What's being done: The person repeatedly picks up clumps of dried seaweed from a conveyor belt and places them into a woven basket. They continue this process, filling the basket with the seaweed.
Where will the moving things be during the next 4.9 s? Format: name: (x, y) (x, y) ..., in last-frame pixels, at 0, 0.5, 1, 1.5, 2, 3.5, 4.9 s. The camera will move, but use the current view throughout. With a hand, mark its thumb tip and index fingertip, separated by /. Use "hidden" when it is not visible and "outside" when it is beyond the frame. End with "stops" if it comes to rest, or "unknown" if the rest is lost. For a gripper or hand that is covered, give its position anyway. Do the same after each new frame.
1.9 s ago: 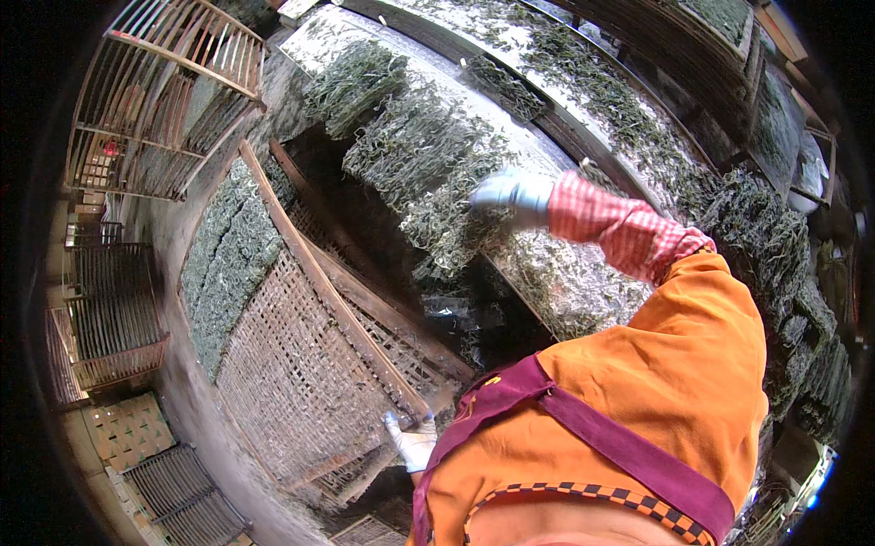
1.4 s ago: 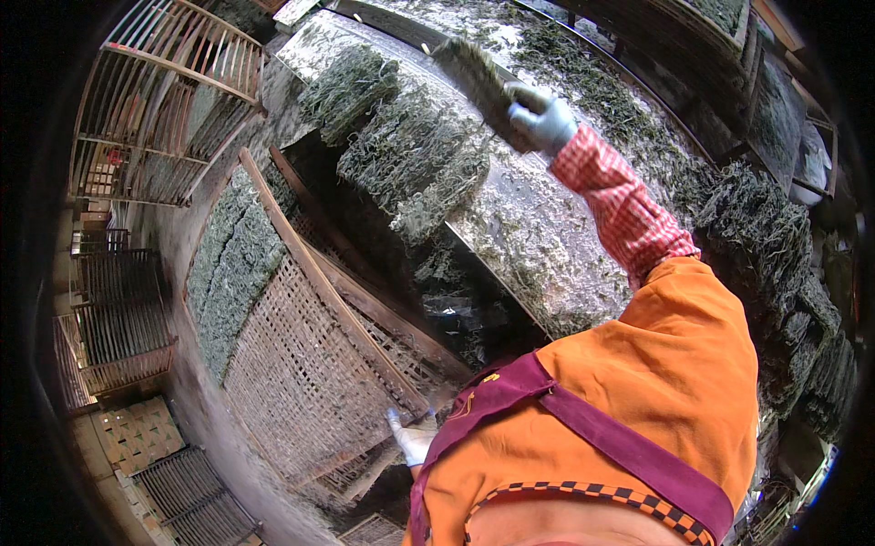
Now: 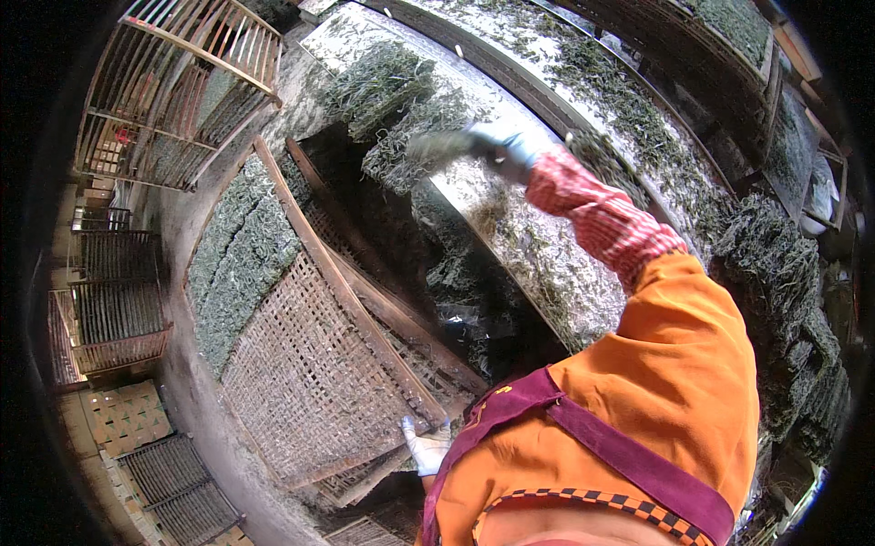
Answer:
woven bamboo tray: (301, 328) (297, 323) (300, 319) (296, 321) (292, 316) (297, 307) (293, 332)
dried seaweed strip: (444, 145) (574, 139) hidden hidden hidden hidden hidden
dried seaweed strip: hidden hidden (408, 138) (409, 103) (584, 151) hidden hidden
left hand: (405, 419)/(422, 408) (409, 419)/(430, 412) (413, 415)/(437, 407) (409, 416)/(436, 404) (414, 419)/(437, 408) (411, 411)/(440, 405) (394, 393)/(412, 386)
right hand: (491, 160)/(479, 140) (432, 155)/(410, 143) (522, 122)/(519, 105) (480, 119)/(467, 102) (392, 113)/(380, 106) (586, 192)/(592, 164) (659, 200)/(660, 168)

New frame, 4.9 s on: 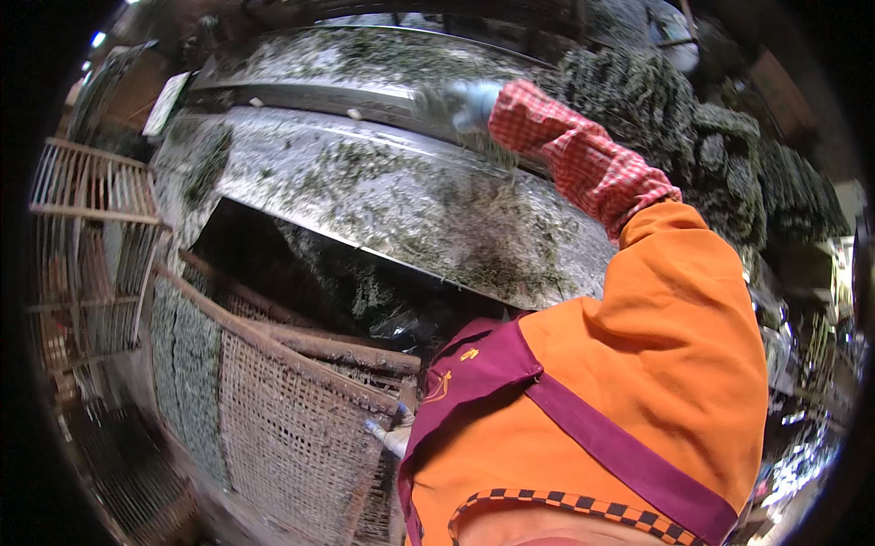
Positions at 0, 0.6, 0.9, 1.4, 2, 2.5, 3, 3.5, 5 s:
woven bamboo tray: (260, 409) (265, 422) (260, 419) (336, 439) (343, 461) (317, 442) stops
dark dried seaweed clump: hidden hidden hidden hidden (376, 443) (368, 453) (330, 247) (385, 198) hidden
dried seaweed slab: hidden (197, 362) (197, 362) (197, 362) (351, 421) (336, 420) (382, 422) (353, 360) (374, 374)
left hand: (366, 415)/(380, 403) (359, 455)/(357, 441) (396, 442)/(385, 428) outside (364, 473)/(358, 485) (347, 482)/(341, 481) (385, 477)/(362, 481) (356, 417)/(327, 425) (348, 429)/(324, 430)
right hand: (460, 110)/(451, 86) (224, 320)/(239, 327) (220, 342)/(234, 329) (434, 463)/(436, 465) (413, 419)/(392, 426) (378, 428)/(363, 441) (359, 253)/(343, 241) (421, 199)/(395, 181) (285, 198)/(273, 182)

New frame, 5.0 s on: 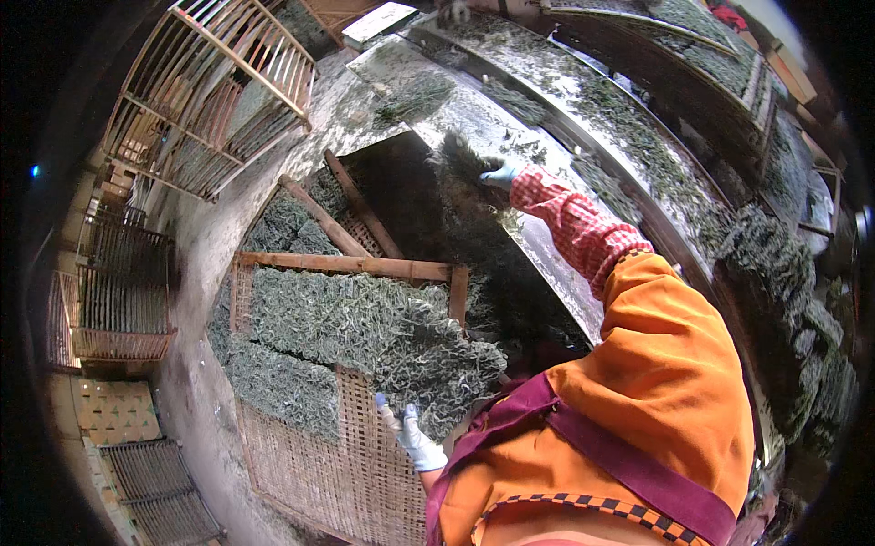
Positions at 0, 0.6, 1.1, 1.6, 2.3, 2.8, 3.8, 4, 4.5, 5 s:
dried seaweed slab: (440, 371) (480, 305) (514, 302) (517, 308) (518, 304) (512, 306) (429, 337) (433, 344) (488, 347) (496, 343)
dark dried seaweed clump: (468, 171) (528, 177) hidden hidden hidden hidden hidden hidden hidden hidden
dried seaweed strip: hidden hidden hidden hidden hidden hidden (544, 204) (555, 163) (640, 220) hidden
dried seaweed strip: hidden hidden hidden hidden hidden hidden hidden hidden (475, 296) (513, 200)
left hand: (409, 408)/(381, 393) (447, 342)/(413, 322) (485, 327)/(455, 303) (488, 333)/(457, 306) (487, 336)/(454, 310) (493, 328)/(448, 301) (399, 371)/(376, 376) (398, 374)/(376, 373) (440, 345)/(406, 330) (444, 343)/(405, 328)
right hand: (478, 179)/(473, 158) (549, 214)/(539, 179) (543, 224)/(536, 194) (547, 224)/(543, 199) (540, 209)/(527, 191) (549, 251)/(531, 235) (580, 220)/(575, 205) (585, 188)/(581, 178) (527, 267)/(507, 249) (565, 213)/(558, 212)

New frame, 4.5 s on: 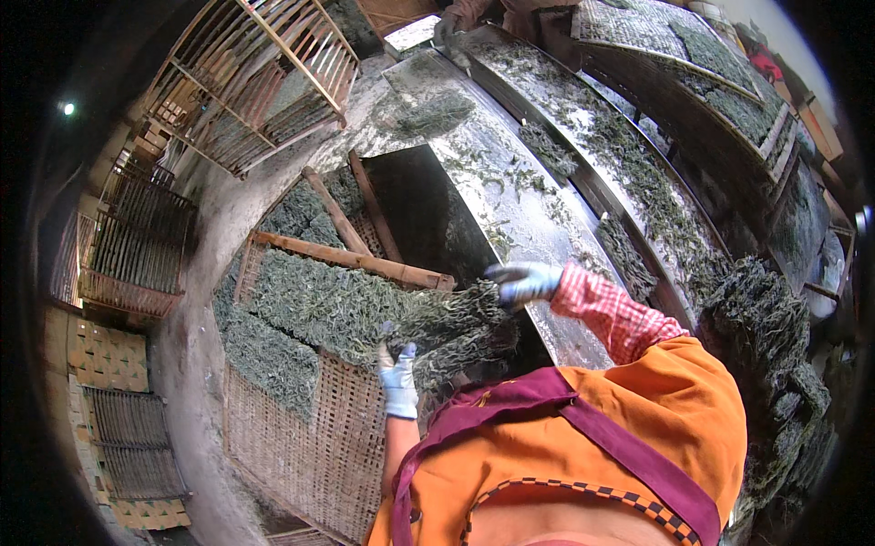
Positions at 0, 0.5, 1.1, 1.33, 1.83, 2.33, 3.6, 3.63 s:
dried seaweed slab: (458, 355) (468, 353) (446, 348) (412, 349) hidden hidden hidden hidden
dried seaweed strip: (454, 306) (506, 222) hidden hidden hidden hidden hidden hidden
square dried seaweed mat: (268, 359) (268, 359) (268, 359) (268, 359) (278, 355) (292, 354) (324, 327) (327, 325)
small dried seaweed clump: hidden hidden hidden hidden (421, 325) (415, 324) (580, 190) (590, 197)
left hand: (414, 345)/(387, 326) (420, 344)/(388, 325) (395, 344)/(372, 326) (359, 346)/(345, 326) (257, 356)/(236, 355) (231, 356)/(224, 363) (285, 346)/(252, 341) (292, 343)/(257, 336)
right hand: (505, 286)/(493, 267) (553, 241)/(549, 239) (517, 288)/(507, 275) (443, 336)/(434, 330) (435, 303)/(435, 299) (427, 307)/(428, 305) (599, 208)/(589, 211) (609, 210)/(598, 214)

